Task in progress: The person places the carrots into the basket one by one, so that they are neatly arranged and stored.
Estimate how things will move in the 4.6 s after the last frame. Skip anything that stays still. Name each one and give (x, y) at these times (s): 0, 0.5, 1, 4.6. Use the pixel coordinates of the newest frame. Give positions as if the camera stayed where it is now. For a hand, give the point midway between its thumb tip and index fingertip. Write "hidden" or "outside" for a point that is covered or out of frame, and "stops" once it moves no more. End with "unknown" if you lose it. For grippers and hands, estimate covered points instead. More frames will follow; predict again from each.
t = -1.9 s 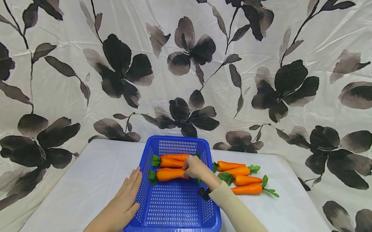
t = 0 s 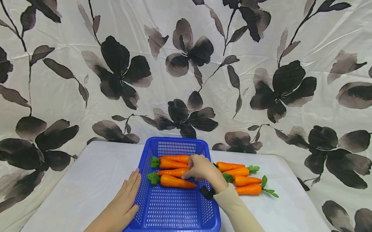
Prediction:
orange carrot with green leaves: (249, 189) (249, 189) (249, 189) (251, 181)
right hand: (181, 172) (199, 164) (228, 159) (248, 177)

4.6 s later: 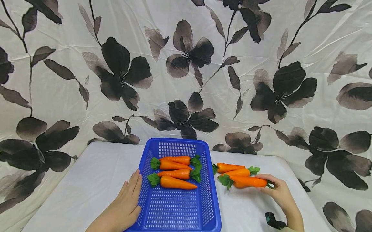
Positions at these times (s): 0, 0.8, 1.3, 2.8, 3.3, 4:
orange carrot with green leaves: (252, 182) (238, 167) (212, 163) (172, 185) (173, 189) (175, 190)
right hand: (249, 178) (236, 168) (213, 164) (174, 184) (174, 190) (176, 187)

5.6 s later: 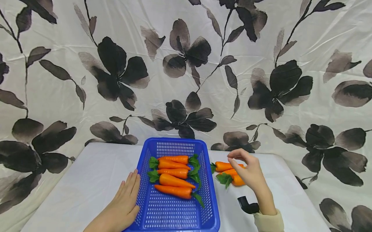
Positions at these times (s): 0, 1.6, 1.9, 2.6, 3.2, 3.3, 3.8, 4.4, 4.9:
orange carrot with green leaves: (239, 180) hidden (244, 182) (244, 180) (241, 171) (239, 170) (229, 165) (211, 164) (190, 168)

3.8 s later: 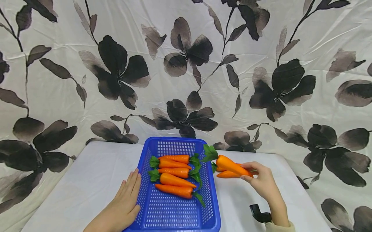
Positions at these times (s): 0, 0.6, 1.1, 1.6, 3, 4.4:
orange carrot with green leaves: (230, 165) (212, 164) (190, 168) (175, 180) (168, 200) (170, 201)
right hand: (235, 170) (217, 171) (198, 173) (183, 181) (172, 196) (206, 162)

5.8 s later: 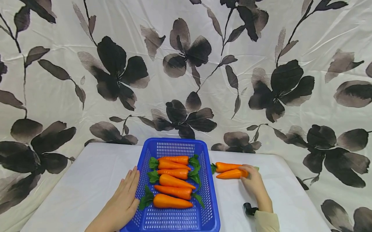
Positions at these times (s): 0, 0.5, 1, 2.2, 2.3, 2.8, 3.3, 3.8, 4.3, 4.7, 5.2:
orange carrot with green leaves: hidden hidden hidden (212, 163) (209, 163) (183, 182) (173, 206) (172, 211) stops

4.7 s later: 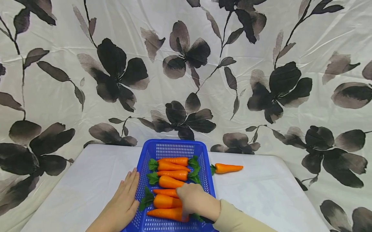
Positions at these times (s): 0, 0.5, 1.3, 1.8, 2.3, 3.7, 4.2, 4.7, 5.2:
orange carrot with green leaves: (226, 168) (226, 168) (226, 168) (226, 168) (226, 168) (226, 171) (227, 170) (231, 164) (233, 156)
right hand: (177, 209) (180, 183) (221, 145) (233, 159) (229, 167) (231, 176) (233, 174) (238, 170) (240, 163)

